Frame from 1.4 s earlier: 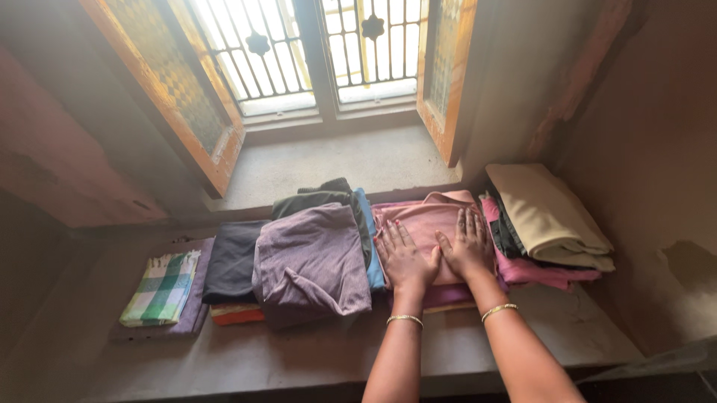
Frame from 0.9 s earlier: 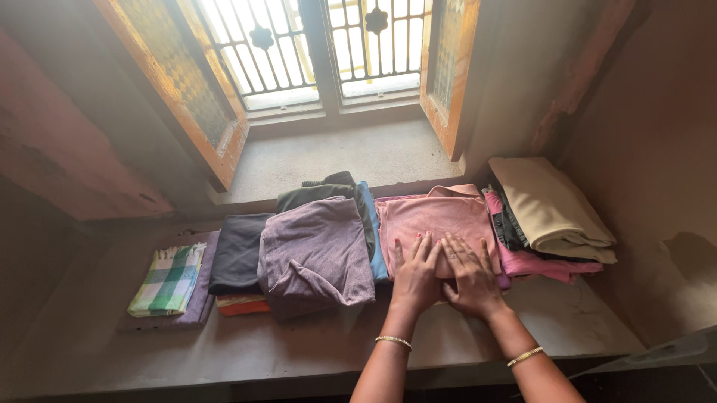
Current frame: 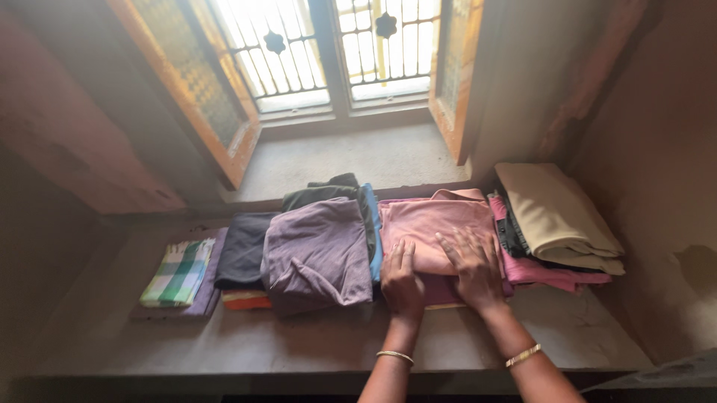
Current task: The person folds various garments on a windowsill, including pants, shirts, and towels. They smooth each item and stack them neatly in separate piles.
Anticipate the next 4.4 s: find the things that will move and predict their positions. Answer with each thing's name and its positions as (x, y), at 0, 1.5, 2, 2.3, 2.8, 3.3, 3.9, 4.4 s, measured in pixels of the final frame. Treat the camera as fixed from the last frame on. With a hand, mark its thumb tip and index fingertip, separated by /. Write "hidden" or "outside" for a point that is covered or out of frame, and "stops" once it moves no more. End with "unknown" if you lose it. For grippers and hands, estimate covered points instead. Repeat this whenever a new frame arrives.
folded salmon pink shirt: (437, 235) (312, 244) stops
folded beige garment: (555, 215) (555, 215) (552, 187) (558, 149) (426, 240) (435, 233) (434, 228) (432, 234)
left hand: (408, 269)/(410, 241) (382, 233)/(380, 219) (463, 237)/(479, 236) (461, 231)/(475, 228) (380, 230)/(390, 219) (366, 234)/(401, 223) (419, 230)/(417, 219) (433, 224)/(420, 200)
right hand: (463, 268)/(447, 240) (474, 213)/(483, 191) (569, 195)/(563, 190) (608, 142)/(597, 139) (458, 231)/(465, 217) (416, 248)/(432, 201) (423, 261)/(411, 230) (437, 219)/(438, 203)

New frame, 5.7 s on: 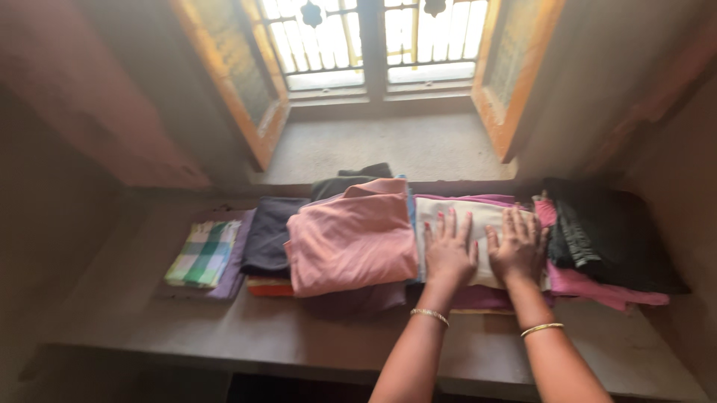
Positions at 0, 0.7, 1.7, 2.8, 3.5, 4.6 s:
folded salmon pink shirt: (353, 240) (350, 237) (378, 231) (481, 238) (483, 237) (484, 225)
folded beige garment: (477, 241) (477, 241) (477, 241) (477, 241) (477, 241) (495, 257)
left hand: (477, 243)/(467, 211) (390, 251)/(390, 244) (320, 259)/(361, 239) (428, 247)/(420, 221) (478, 233)/(455, 204) (457, 245)/(475, 220)
right hand: (490, 227)/(509, 207) (427, 263)/(428, 272) (431, 233)/(431, 212) (558, 265)/(563, 261) (481, 229)/(504, 203) (539, 260)/(515, 227)

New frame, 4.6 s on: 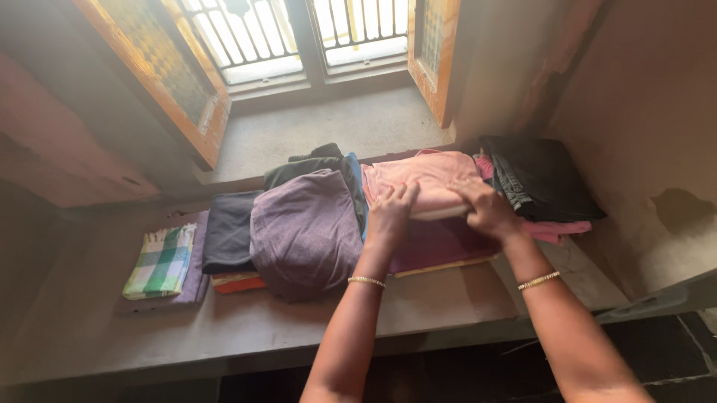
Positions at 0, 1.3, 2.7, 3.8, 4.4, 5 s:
folded salmon pink shirt: (423, 186) (427, 206) (373, 194) stops
folded beige garment: (437, 213) (435, 244) hidden hidden hidden hidden
folded lavender shirt: (306, 233) (306, 233) (306, 233) (291, 236) (433, 209) (443, 204)
left hand: (402, 208)/(414, 182) (416, 247)/(426, 212) (429, 203)/(398, 178) (297, 202)/(301, 197) (469, 222)/(475, 168) (404, 214)/(372, 194)
right hand: (475, 208)/(450, 182) (478, 239)/(450, 206) (431, 201)/(445, 172) (431, 197)/(445, 170) (477, 204)/(449, 174) (418, 219)/(414, 184)

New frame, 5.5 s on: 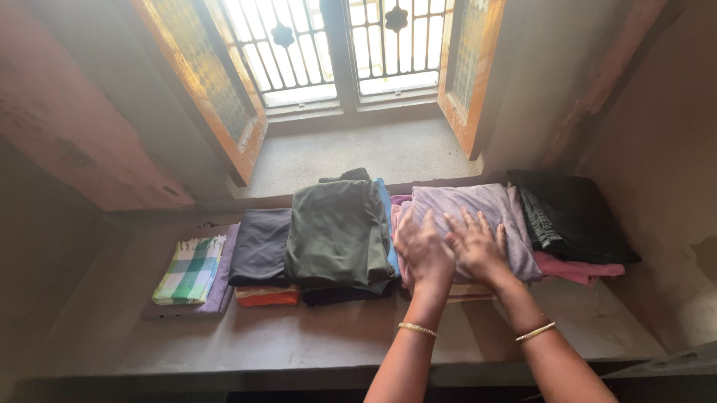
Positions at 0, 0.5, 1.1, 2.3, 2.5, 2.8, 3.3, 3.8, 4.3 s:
left hand: (437, 242)/(426, 214) (439, 236)/(411, 234) (429, 237)/(407, 210) (316, 248)/(315, 242) (298, 262)/(274, 255) (310, 261)/(288, 255) (320, 251)/(296, 249) (328, 239)/(302, 238) (335, 234)/(307, 231)
right hand: (447, 236)/(449, 213) (456, 235)/(463, 212) (447, 231)/(454, 210) (441, 221)/(456, 204) (352, 253)/(354, 232) (343, 266)/(354, 230) (354, 233)/(370, 207) (364, 197)/(385, 186) (374, 191)/(394, 187)

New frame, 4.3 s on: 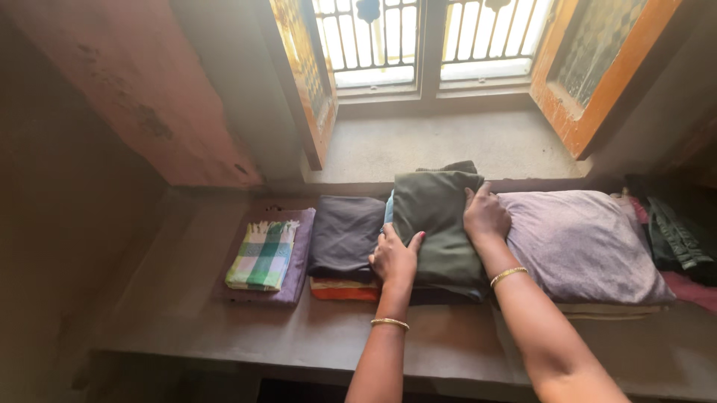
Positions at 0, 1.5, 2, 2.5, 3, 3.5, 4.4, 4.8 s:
folded dark olive pants: (439, 227) (440, 218) (440, 216) (442, 218) (444, 218) (429, 199) (429, 217) (352, 213)
left hand: (423, 231)/(388, 224) (463, 233)/(461, 208) (463, 249)/(462, 218) (476, 274)/(469, 232) (465, 261)/(471, 236) (402, 222)/(414, 220) (410, 243)/(435, 234) (303, 231)/(322, 215)
right hand: (468, 186)/(488, 183) (509, 266)/(490, 267) (490, 244)/(480, 235) (519, 237)/(502, 233) (515, 234)/(504, 233) (495, 229)/(510, 222) (463, 218)/(468, 204) (393, 237)/(393, 223)

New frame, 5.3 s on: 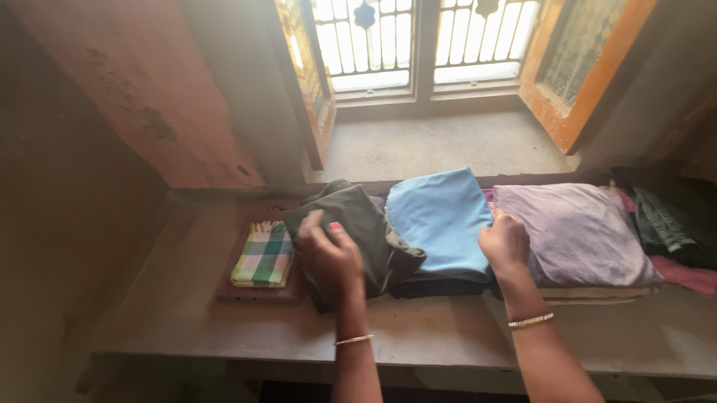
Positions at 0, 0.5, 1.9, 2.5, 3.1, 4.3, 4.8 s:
folded dark olive pants: (353, 241) (335, 241) stops
folded light blue pants: (440, 226) (446, 216) (558, 225) stops
left hand: (335, 227)/(320, 217) (448, 261)/(434, 229) (387, 257)/(393, 248) (402, 268)/(392, 271) (391, 263)/(397, 232) (347, 250)/(331, 232) (334, 271)/(319, 278)
right hand: (481, 222)/(489, 211) (471, 210)/(473, 197) (439, 219)/(435, 205) (397, 203)/(387, 196) (440, 215)/(452, 194) (417, 294)/(416, 247) (392, 270)/(384, 262)

